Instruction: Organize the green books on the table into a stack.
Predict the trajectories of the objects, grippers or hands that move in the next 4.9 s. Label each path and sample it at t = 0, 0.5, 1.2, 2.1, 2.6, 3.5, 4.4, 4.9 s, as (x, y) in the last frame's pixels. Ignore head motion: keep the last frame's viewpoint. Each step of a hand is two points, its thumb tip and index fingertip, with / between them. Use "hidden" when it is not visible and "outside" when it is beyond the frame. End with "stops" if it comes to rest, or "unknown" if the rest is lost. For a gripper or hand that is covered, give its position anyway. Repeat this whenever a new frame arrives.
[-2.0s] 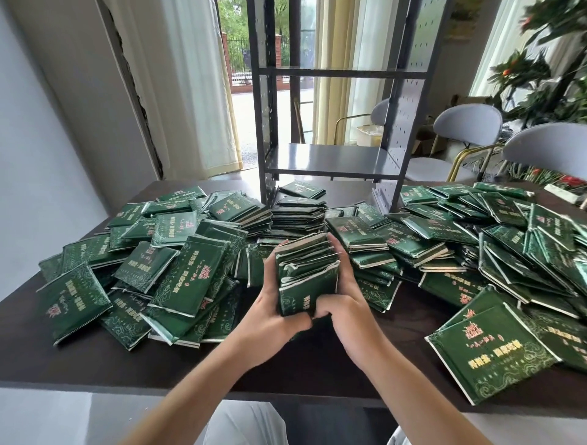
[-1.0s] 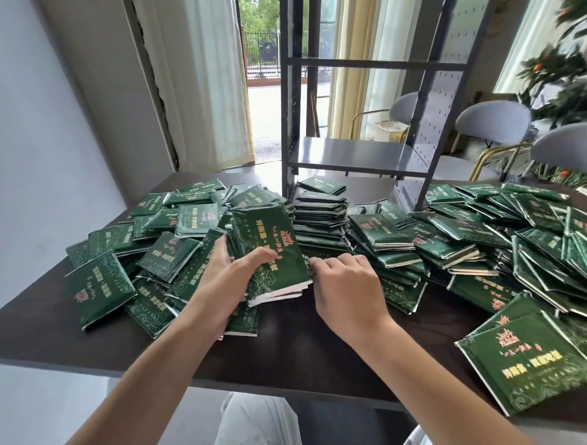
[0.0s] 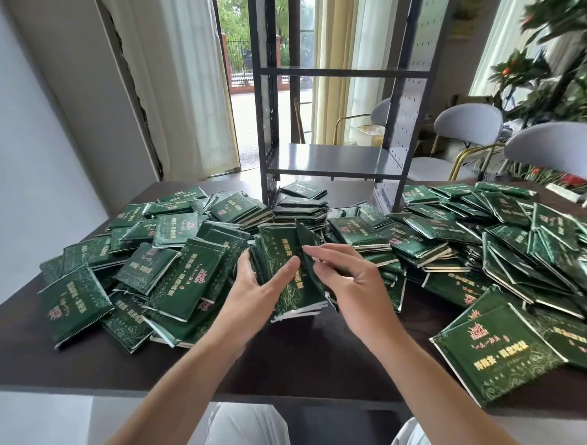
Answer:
stack of green books: (284, 271) (296, 273) (317, 271) (305, 260) (302, 266) (314, 272) (311, 280) (306, 277)
green book with gold lettering: (315, 261) (321, 271) (322, 288) (309, 255) hidden hidden hidden hidden
green book with gold lettering: (357, 232) (357, 232) (357, 232) (347, 235) (328, 236) (329, 290) (322, 294) (317, 278)
green book with gold lettering: hidden hidden hidden hidden hidden (366, 241) (356, 240) (351, 239)
left hand: (297, 253)/(250, 237) (314, 277)/(284, 237) (322, 310)/(300, 238) (312, 262)/(296, 251) (317, 249)/(301, 251) (332, 306)/(320, 255) (325, 311)/(299, 244) (314, 291)/(292, 254)
right hand: (312, 262)/(301, 246) (327, 275)/(337, 225) (335, 299)/(332, 235) (343, 247)/(345, 232) (305, 247)/(313, 230) (334, 304)/(321, 231) (348, 277)/(333, 238) (351, 265)/(352, 240)

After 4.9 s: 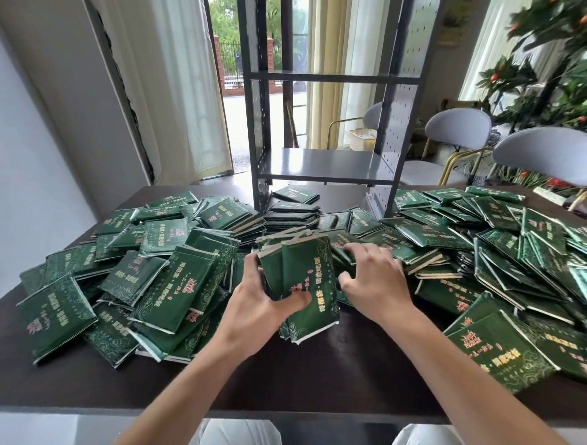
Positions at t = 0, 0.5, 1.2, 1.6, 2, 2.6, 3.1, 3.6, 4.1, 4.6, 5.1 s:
stack of green books: (298, 285) (297, 276) (294, 276) (309, 283) (316, 297) (312, 297) (298, 287) (289, 277) (284, 273) (298, 275) (314, 292)
green book with gold lettering: (310, 287) (304, 272) hidden hidden hidden hidden hidden hidden hidden hidden hidden
green book with gold lettering: (344, 246) (344, 257) (319, 262) (320, 281) (326, 316) (323, 316) (311, 292) (299, 274) hidden hidden hidden
green book with gold lettering: hidden hidden hidden (381, 271) (381, 271) (381, 271) (356, 277) (334, 255) (321, 251) (307, 263) (324, 305)
left hand: (306, 300)/(284, 262) (306, 280)/(283, 259) (298, 253)/(293, 259) (318, 291)/(291, 246) (320, 336)/(292, 253) (320, 333)/(294, 250) (309, 304)/(279, 256) (304, 282)/(275, 252) (300, 274)/(271, 246) (321, 279)/(281, 235) (311, 333)/(294, 245)
right hand: (344, 272)/(345, 247) (347, 245)/(343, 247) (321, 277)/(313, 243) (326, 295)/(330, 227) (334, 329)/(323, 241) (329, 316)/(321, 244) (347, 298)/(363, 263) (329, 268)/(326, 255) (327, 257)/(336, 249) (316, 269)/(318, 261) (313, 332)/(338, 231)

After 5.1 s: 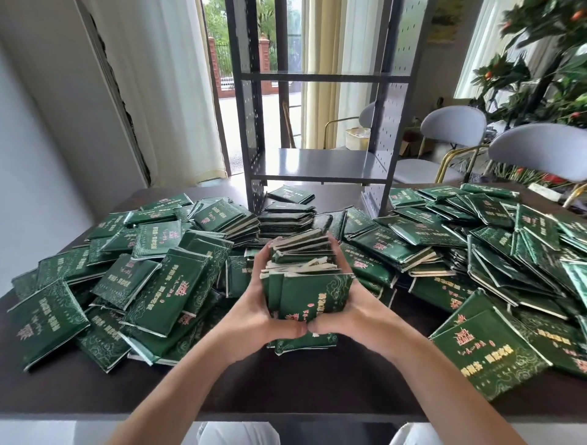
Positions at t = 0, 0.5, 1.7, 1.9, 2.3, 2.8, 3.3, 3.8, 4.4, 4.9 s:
stack of green books: (305, 292) (304, 294) (290, 291) (280, 283) (288, 278) (292, 277) (300, 283) (299, 302) (291, 310) (303, 299)
green book with gold lettering: (314, 305) (309, 322) (284, 294) (273, 284) (284, 275) (290, 267) (298, 269) (298, 287) hidden hidden
green book with gold lettering: (369, 263) (369, 263) (369, 263) (369, 263) (343, 260) (346, 264) (349, 272) (348, 272) (289, 288) (301, 277)
left hand: (303, 333)/(286, 246) (308, 339)/(284, 237) (291, 299)/(287, 263) (276, 287)/(286, 275) (289, 272)/(281, 263) (294, 259)/(282, 264) (302, 271)/(305, 279) (301, 265)/(267, 247) (261, 241)/(274, 241) (290, 240)/(272, 232)
right hand: (305, 332)/(330, 231) (299, 345)/(340, 227) (308, 279)/(317, 222) (339, 258)/(339, 235) (347, 284)/(343, 250) (358, 279)/(348, 250) (347, 282)/(345, 254) (348, 281)/(343, 262) (298, 279)/(284, 253) (294, 276)/(326, 220)

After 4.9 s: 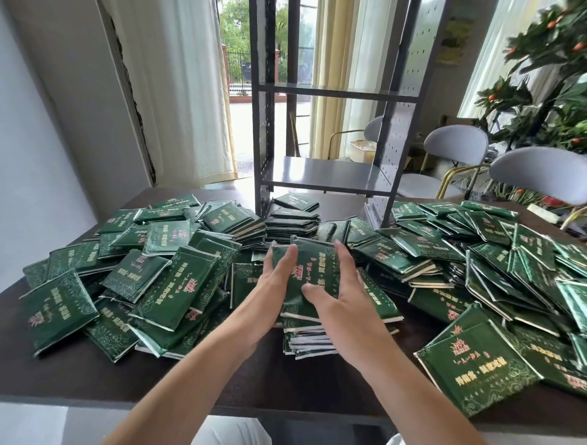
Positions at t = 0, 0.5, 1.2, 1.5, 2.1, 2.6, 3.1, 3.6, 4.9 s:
stack of green books: (308, 301) (315, 299) (317, 298) (319, 298) (316, 302) (320, 301) stops
green book with gold lettering: (378, 295) (378, 295) (365, 288) (366, 272) (347, 266) (326, 273) (327, 277) (327, 278) (322, 266)
left hand: (299, 244)/(280, 236) (293, 285)/(277, 248) (291, 276)/(284, 261) (315, 268)/(295, 255) (294, 271)/(299, 264) (290, 245)/(323, 255) (316, 260)/(304, 253) (302, 269)/(302, 267) (285, 272)/(287, 254)
right hand: (301, 278)/(334, 227) (325, 260)/(336, 246) (363, 296)/(355, 272) (366, 257)/(361, 251) (335, 276)/(326, 235) (330, 270)/(325, 235) (364, 329)/(344, 282) (378, 281)/(364, 262) (368, 314)/(357, 278)

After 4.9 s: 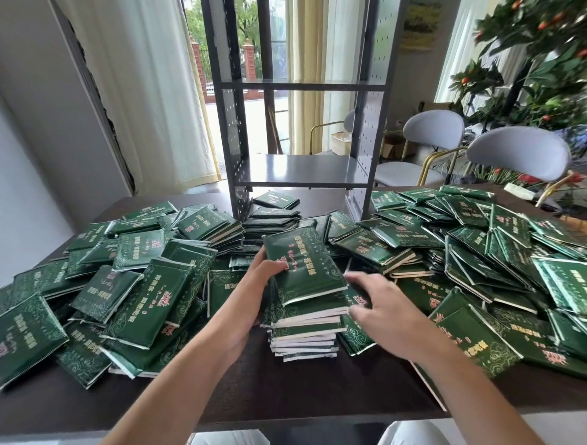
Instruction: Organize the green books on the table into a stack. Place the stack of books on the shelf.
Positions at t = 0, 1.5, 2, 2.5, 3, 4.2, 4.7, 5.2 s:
stack of green books: (306, 295) (304, 299) (310, 292) (315, 292) (312, 293) (309, 290) (295, 181) (288, 139)
green book with gold lettering: (358, 321) (310, 249) (309, 257) (316, 261) (314, 260) (309, 299) hidden hidden
left hand: (267, 274)/(268, 256) (286, 258)/(282, 228) (292, 259)/(284, 250) (300, 267)/(290, 259) (314, 266)/(298, 254) (298, 334)/(286, 250) (287, 150)/(287, 178) (281, 105)/(286, 129)
right hand: (350, 310)/(337, 274) (321, 290)/(289, 281) (309, 257)/(311, 223) (324, 264)/(304, 278) (324, 265)/(315, 279) (323, 320)/(326, 225) (297, 148)/(287, 176) (293, 107)/(279, 128)

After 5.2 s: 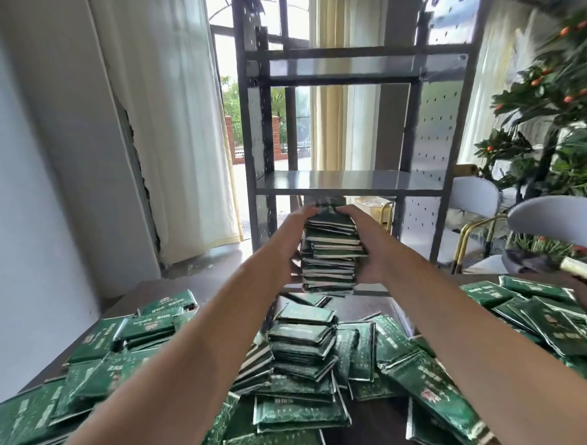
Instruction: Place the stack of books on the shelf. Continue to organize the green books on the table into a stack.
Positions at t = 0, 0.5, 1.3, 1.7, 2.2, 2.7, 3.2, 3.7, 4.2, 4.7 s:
stack of green books: (329, 248) (305, 240) (284, 238) stops
green book with gold lettering: (286, 439) (286, 439) (286, 439) (286, 439) (286, 439) (286, 439) outside outside outside outside
left hand: (322, 211)/(326, 235) (279, 205)/(296, 216) (290, 264)/(293, 261) (291, 262)/(289, 259) (289, 277)/(279, 268) (286, 352)/(286, 356) outside/(265, 419) outside outside outside
right hand: (334, 210)/(317, 232) (302, 206)/(289, 225) (292, 208)/(287, 227) (301, 200)/(301, 206) (316, 216)/(310, 222) (307, 346)/(302, 357) outside/(297, 435) outside/(326, 435) outside outside

